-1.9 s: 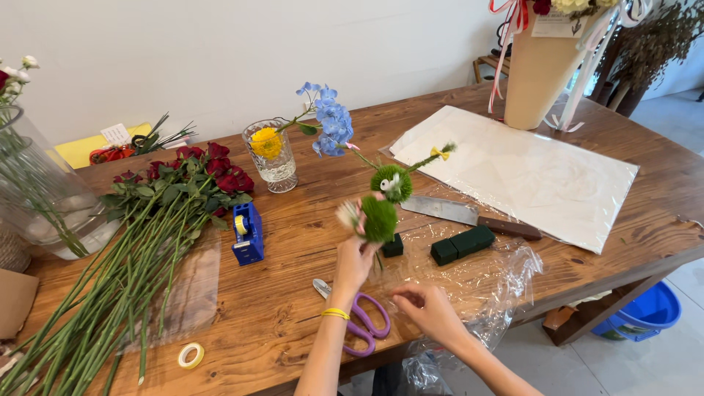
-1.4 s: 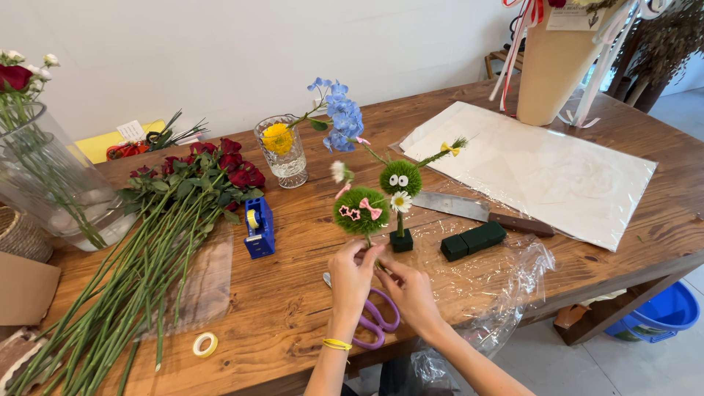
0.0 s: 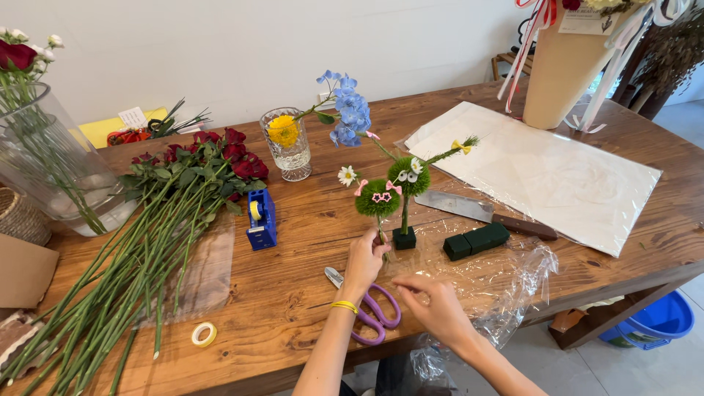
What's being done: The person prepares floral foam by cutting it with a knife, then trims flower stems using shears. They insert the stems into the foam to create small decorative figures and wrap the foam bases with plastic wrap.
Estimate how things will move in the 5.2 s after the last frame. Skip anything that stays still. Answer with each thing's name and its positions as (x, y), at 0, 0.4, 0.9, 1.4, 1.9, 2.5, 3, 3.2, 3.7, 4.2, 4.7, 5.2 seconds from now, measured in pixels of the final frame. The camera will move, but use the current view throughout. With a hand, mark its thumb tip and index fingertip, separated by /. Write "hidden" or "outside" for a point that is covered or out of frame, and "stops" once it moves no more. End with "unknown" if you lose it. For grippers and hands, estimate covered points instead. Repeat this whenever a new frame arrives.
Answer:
green pompom flower with pink star glasses and bows: (378, 199) (385, 202) (342, 181) (230, 238) (199, 255) (217, 255) (243, 250) (253, 246) (227, 235) (229, 211) (340, 203) (361, 204)
purple-handled shears: (367, 308) (364, 308) (370, 310) (352, 302) (317, 313) (305, 314) (327, 315) (332, 314) (343, 318) (297, 310) (300, 302) (300, 302)
small dark green foam cube: (456, 247) (456, 247) (456, 247) (456, 247) (456, 247) (456, 247) (456, 247) (456, 247) (456, 247) (456, 247) (457, 249) (409, 276)
left hand: (385, 246)/(385, 246) (388, 250)/(387, 248) (378, 233)/(372, 232) (307, 235)/(298, 238) (279, 244)/(270, 247) (293, 251)/(286, 255) (315, 254)/(308, 257) (320, 257)/(313, 260) (301, 248)/(293, 248) (302, 236)/(293, 236) (373, 261)/(369, 257) (392, 266)/(387, 260)
right hand: (399, 292)/(392, 280) (374, 333)/(370, 302) (374, 322)/(367, 295) (354, 284)/(338, 297) (303, 303)/(310, 303) (298, 290)/(307, 306) (315, 291)/(321, 305) (319, 291)/(325, 306) (328, 305)/(333, 315) (308, 319)/(304, 291) (472, 261)/(454, 227) (422, 285)/(412, 262)

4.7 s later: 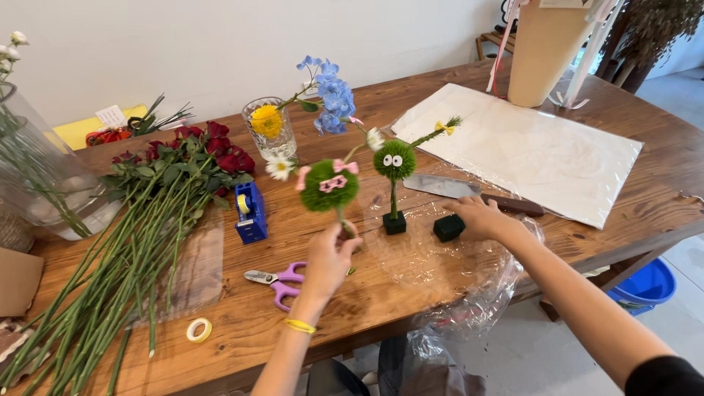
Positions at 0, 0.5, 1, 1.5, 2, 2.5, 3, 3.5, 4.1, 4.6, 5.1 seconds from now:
green pompom flower with pink star glasses and bows: (329, 187) (350, 187) (393, 198) (396, 197) (395, 200) (397, 208) (398, 210) (399, 211) (398, 205) stops
small dark green foam cube: (448, 228) (401, 256) (398, 267) (401, 268) (401, 268) (401, 268) (401, 268) (401, 268) (401, 268) (396, 264) (396, 264)
left hand: (365, 243)/(361, 239) (384, 247)/(379, 241) (403, 250)/(399, 246) (404, 250)/(399, 247) (399, 249)/(395, 248) (401, 253)/(395, 252) (401, 256)/(395, 255) (399, 256)/(397, 255) (409, 259)/(398, 252) (408, 276)/(394, 244) (398, 280)/(394, 245)
right hand: (463, 239)/(444, 207) (415, 264)/(404, 243) (407, 274)/(398, 249) (404, 255)/(397, 247) (398, 245)/(395, 226) (397, 243)/(394, 234) (395, 243)/(393, 234) (396, 243)/(395, 235) (396, 243)/(395, 231) (409, 234)/(401, 222) (406, 234)/(405, 214)

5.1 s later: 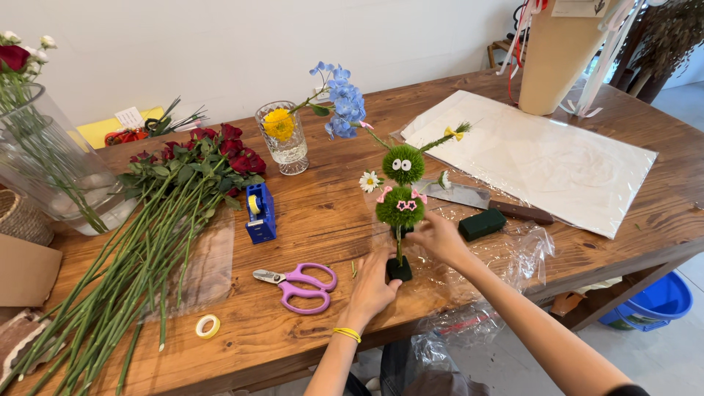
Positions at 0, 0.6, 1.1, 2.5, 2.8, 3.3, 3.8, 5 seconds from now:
green pompom flower with pink star glasses and bows: (399, 208) (377, 188) (383, 179) (384, 196) (384, 197) (381, 194) (383, 183) (376, 153)
small dark green foam cube: (398, 270) (383, 242) (383, 240) (387, 245) (388, 245) (387, 243) (385, 240) (378, 212)
googly-eyed green flower figure on foam base: (404, 165) (444, 164) (444, 161) stops
left hand: (400, 285)/(396, 251) (387, 255)/(378, 220) (385, 254)/(382, 228) (389, 233)/(386, 238) (390, 233)/(387, 238) (389, 232)/(384, 236) (391, 238)/(386, 222) (369, 215)/(361, 207)
right hand: (409, 240)/(409, 220) (426, 236)/(430, 217) (428, 232)/(432, 217) (388, 249)/(386, 230) (388, 250)/(386, 231) (388, 249)/(385, 230) (388, 249)/(384, 225) (423, 263)/(423, 260)

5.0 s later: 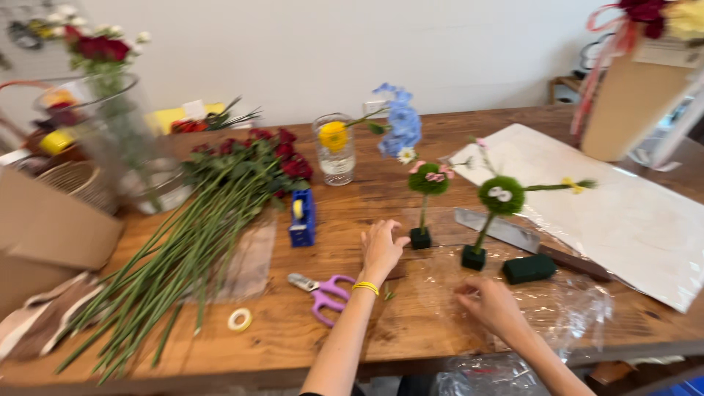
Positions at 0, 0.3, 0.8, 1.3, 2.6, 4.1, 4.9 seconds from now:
small clear plastic sheet: (240, 264) (240, 264) (232, 260) (332, 278) (408, 330) (389, 273) (256, 344)
left hand: (407, 239)/(400, 230) (279, 265)/(270, 264) (249, 269)/(251, 271) (367, 320)/(367, 304) (392, 279)/(393, 289) (390, 286)/(394, 281) (249, 303)/(240, 315)
right hand: (457, 298)/(457, 295) (404, 292)/(407, 288) (363, 302)/(358, 295) (356, 274)/(361, 253) (410, 298)/(401, 284) (421, 255)/(415, 253) (316, 280)/(312, 283)

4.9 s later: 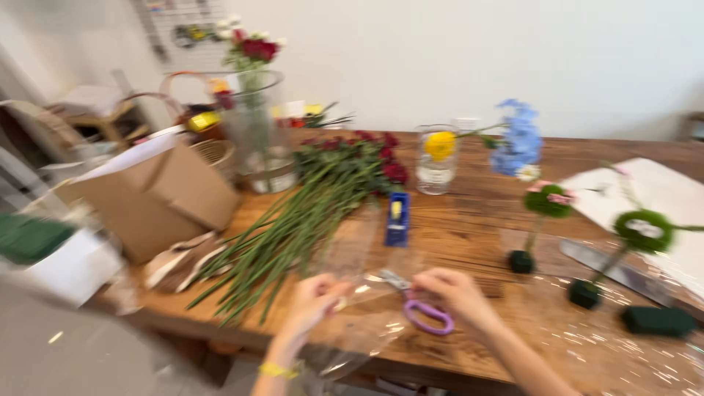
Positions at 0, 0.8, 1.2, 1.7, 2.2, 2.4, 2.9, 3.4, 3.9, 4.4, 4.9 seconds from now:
small clear plastic sheet: (363, 324) (296, 318) (243, 291) (185, 248) (147, 181) (94, 127) (63, 113) (112, 95) (334, 112) (396, 204) (400, 307)
light green-handled scissors: hidden hidden hidden hidden hidden hidden hidden (190, 117) (388, 167) (471, 277) (477, 311)
left hand: (349, 287)/(340, 296) (258, 310)/(259, 309) (200, 273)/(207, 268) (132, 251)/(144, 250) (122, 157)/(130, 159) (56, 99)/(63, 105) (35, 78)/(46, 81) (79, 56)/(91, 58) (305, 88)/(310, 93) (375, 181)/(378, 188) (381, 267)/(387, 270)
right hand: (418, 280)/(412, 282) (331, 288)/(333, 296) (270, 256)/(268, 259) (238, 230)/(238, 240) (239, 162)/(239, 170) (169, 139)/(169, 141) (167, 178)/(169, 177) (192, 123)/(187, 104) (369, 176)/(372, 178) (479, 281)/(468, 282) unknown

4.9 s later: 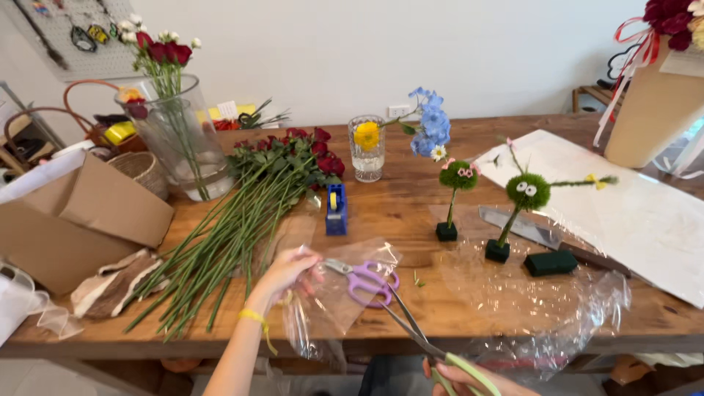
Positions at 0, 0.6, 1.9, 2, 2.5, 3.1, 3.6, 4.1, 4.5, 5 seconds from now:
small clear plastic sheet: (339, 295) (372, 284) (368, 284) (366, 278) (375, 281) (375, 281) (379, 283) stops
light green-handled scissors: (408, 285) (418, 331) (412, 333) (411, 333) (415, 334) (415, 340) (433, 353) (419, 341) (420, 342) (413, 329)
left hand: (317, 260)/(323, 262) (358, 272)/(355, 231) (368, 317)/(368, 317) (368, 317)/(368, 317) (383, 306)/(382, 295) (377, 305)/(382, 300) (385, 311)/(389, 307) stops

